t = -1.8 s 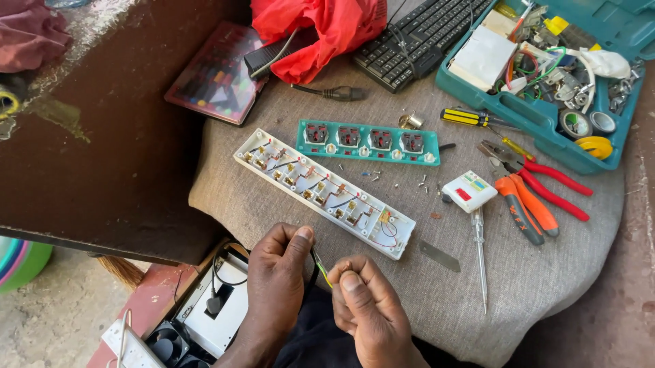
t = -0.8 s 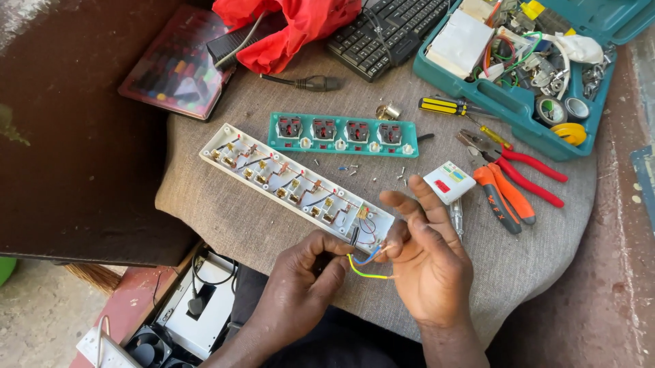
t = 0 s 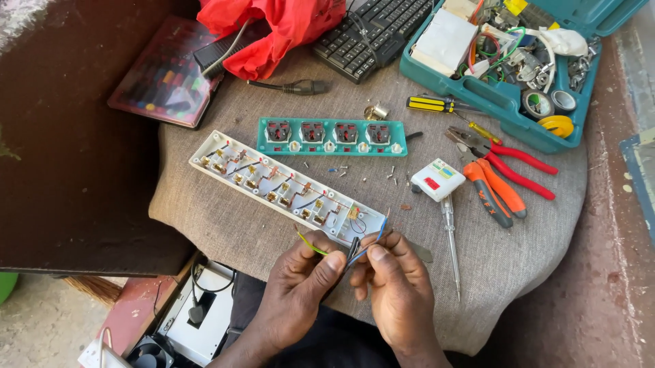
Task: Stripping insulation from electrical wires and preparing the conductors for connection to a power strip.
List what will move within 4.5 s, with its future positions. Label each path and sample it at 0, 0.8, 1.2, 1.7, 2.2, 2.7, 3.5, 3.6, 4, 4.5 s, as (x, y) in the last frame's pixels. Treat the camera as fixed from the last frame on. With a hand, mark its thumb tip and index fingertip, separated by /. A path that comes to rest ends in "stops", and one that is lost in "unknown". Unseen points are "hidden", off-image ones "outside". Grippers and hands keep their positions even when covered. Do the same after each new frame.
black power cable with stripped wires: (346, 266) (323, 258) (335, 261) (331, 263) (334, 261) (342, 259) (331, 246) (331, 247) (341, 250) (352, 278)
yellow-green wire piece: (310, 244) (284, 227) (298, 228) (297, 227) (294, 232) (313, 239) (314, 226) (312, 226) (336, 230) (345, 252)
left hand: (339, 255)/(339, 267) (295, 224)/(316, 245) (315, 234)/(329, 249) (310, 230)/(323, 250) (300, 229)/(326, 244) (287, 230)/(315, 231) (330, 251)/(334, 249) (331, 251)/(335, 250) (341, 260)/(340, 262) (347, 284)/(340, 282)
right hand: (376, 249)/(365, 246) (376, 298)/(364, 284) (377, 249)/(348, 231) (347, 265)/(340, 249) (370, 248)/(357, 243) (402, 243)/(378, 243) (362, 264)/(355, 250) (359, 260)/(349, 245) (360, 253)/(356, 239) (380, 264)/(367, 241)

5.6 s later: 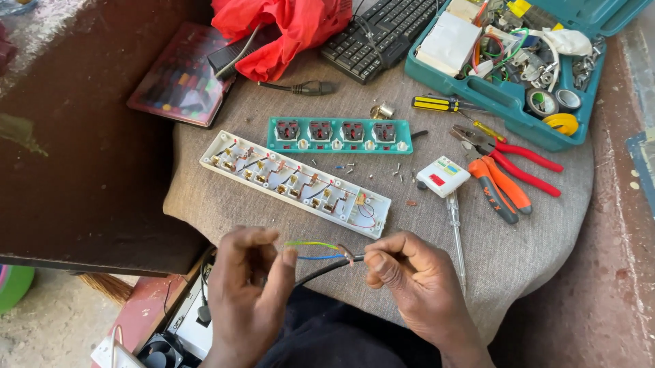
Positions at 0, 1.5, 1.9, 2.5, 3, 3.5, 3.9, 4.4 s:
black power cable with stripped wires: (333, 266) (354, 279) (363, 284) (356, 252) (331, 242) (299, 242) (311, 244) (318, 246)
orange-handled wire cutters: (495, 183) (495, 183) (495, 183) (491, 178) (402, 270) (347, 276) stops
left hand: (288, 253)/(270, 239) (358, 303)/(356, 268) (360, 301)/(365, 275) (353, 266)/(348, 258) (328, 252)/(321, 248) (302, 251)/(291, 244) (312, 256)/(299, 253) (315, 257)/(303, 260)
right hand: (369, 259)/(364, 256) (370, 272)/(370, 269) (376, 273)/(377, 268) (476, 187)/(511, 174) (409, 298)/(391, 285) (345, 300)/(343, 266) (345, 300)/(341, 269) (347, 310)/(345, 273)

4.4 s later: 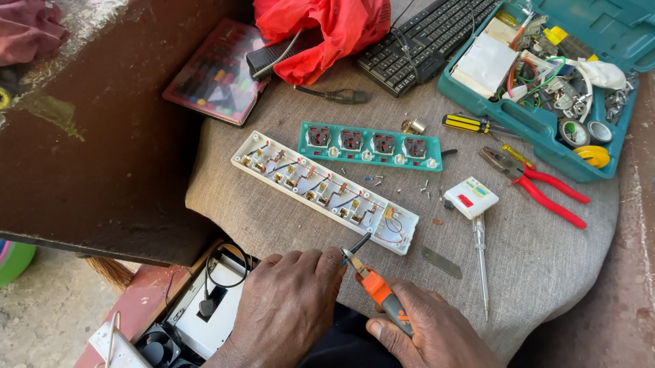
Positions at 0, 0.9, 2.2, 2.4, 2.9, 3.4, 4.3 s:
black power cable with stripped wires: (347, 256) (367, 268) (370, 286) (371, 280) (380, 286) (387, 286) (390, 286)
orange-handled wire cutters: (381, 293) (396, 302) (525, 232) (526, 240) stops
grey utility knife blade: (442, 263) (442, 263) (442, 263) (439, 257) (461, 223) (466, 233) (466, 233)
clear tester screwdriver: (481, 262) (481, 262) (481, 262) (481, 262) (481, 217) (490, 250) (490, 250)
left hand: (343, 267)/(330, 268) (360, 275)/(352, 269) (381, 293)/(382, 277) (382, 291)/(380, 283) (387, 290)/(391, 281) (382, 294)/(407, 274) (383, 265)/(389, 268)
right hand: (370, 323)/(367, 284) (375, 324)/(382, 275) (508, 239)/(539, 227) (456, 262)/(457, 249) (462, 239)/(461, 228) (395, 292)/(398, 280) (404, 279)/(403, 279)

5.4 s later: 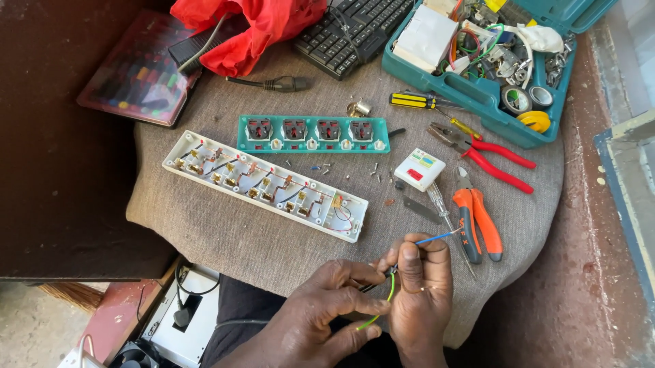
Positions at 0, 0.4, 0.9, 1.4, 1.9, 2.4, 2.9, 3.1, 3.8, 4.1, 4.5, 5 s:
black power cable with stripped wires: (387, 273) (371, 266) (365, 271) (383, 269) (392, 260) (376, 257) (374, 251) (373, 252) (354, 252) (349, 244) (343, 266) (346, 270)
yellow-green wire piece: (385, 305) (358, 298) (340, 296) (359, 277) (365, 250) (350, 251) (343, 250) (341, 250) (332, 261) (321, 261) (340, 308) (391, 284)
left hand: (377, 327)/(388, 308) (361, 273)/(368, 250) (356, 256)/(351, 258) (361, 263)/(356, 258) (328, 241)/(325, 243) (308, 230)/(313, 221) (302, 224)/(304, 211) (303, 228)/(302, 206) (346, 258)/(351, 236) (346, 262)/(351, 229) (341, 286)/(347, 269) (350, 285)/(347, 271)
right hand: (407, 248)/(407, 241) (378, 247)/(378, 240) (384, 246)/(375, 236) (394, 253)/(378, 249) (387, 224)/(375, 215) (375, 230)/(373, 229) (371, 234)/(372, 231) (371, 233)/(372, 231) (362, 245)/(372, 238) (352, 253)/(353, 246) (351, 284)/(345, 276) (365, 273)/(354, 281)

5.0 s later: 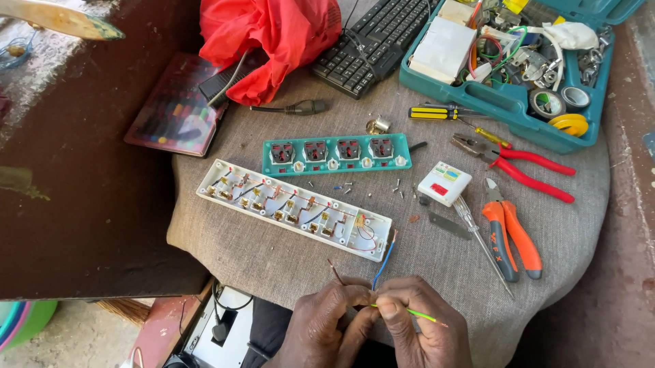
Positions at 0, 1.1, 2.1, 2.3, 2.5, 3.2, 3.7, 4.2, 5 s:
black power cable with stripped wires: (370, 298) (383, 292) (369, 274) (365, 266) (366, 267) (365, 266) (367, 267) (380, 263) (381, 243)
orange-handled wire cutters: (508, 231) (508, 231) (508, 231) (508, 231) (505, 222) (434, 307) (422, 285) (433, 283) (424, 269)
yellow-green wire piece: (418, 314) (408, 328) (431, 288) (427, 285) (415, 283) (396, 267) (390, 270) (417, 271) (435, 245)
left hand: (376, 314)/(371, 299) (381, 302)/(387, 301) (367, 286)/(380, 280) (369, 283)/(375, 272) (371, 283)/(371, 266) (357, 278)/(363, 262) (361, 278)/(367, 263) (380, 277)/(386, 257) (383, 257)/(391, 230)
right hand: (389, 303)/(379, 309) (406, 350)/(406, 329) (521, 268)/(528, 259) (515, 235)/(534, 221) (490, 232)/(515, 214) (439, 329)/(427, 313) (439, 311)/(415, 276) (442, 310)/(428, 276) (407, 281)/(429, 246)

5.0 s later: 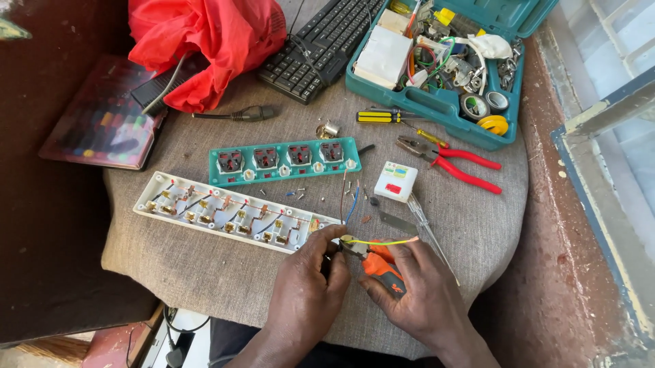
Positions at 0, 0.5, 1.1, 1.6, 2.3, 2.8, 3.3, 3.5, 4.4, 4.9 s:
black power cable with stripped wires: (336, 245) (328, 239) (346, 273) (342, 267) (338, 275) (354, 308) (346, 317) (361, 316) (369, 312) (367, 308)
orange-handled wire cutters: (379, 266) (375, 259) (481, 216) (481, 172) (467, 223) stops
yellow-green wire piece: (381, 243) (483, 209) stops
left hand: (339, 258)/(345, 231) (330, 252)/(333, 226) (339, 290)/(348, 256) (335, 283)/(334, 248) (334, 288)/(340, 262) (340, 310)/(342, 298) (321, 300)/(315, 303) (327, 302)/(324, 307) (303, 281)/(313, 281) (316, 281)/(323, 273)
right hand: (363, 280)/(381, 243) (362, 275)/(364, 240) (486, 243)/(488, 211) (461, 186)/(474, 175) (388, 259)/(382, 237) (347, 301)/(347, 294) (350, 298)/(333, 293) (364, 288)/(350, 284) (353, 285)/(345, 281) (347, 286)/(345, 285)

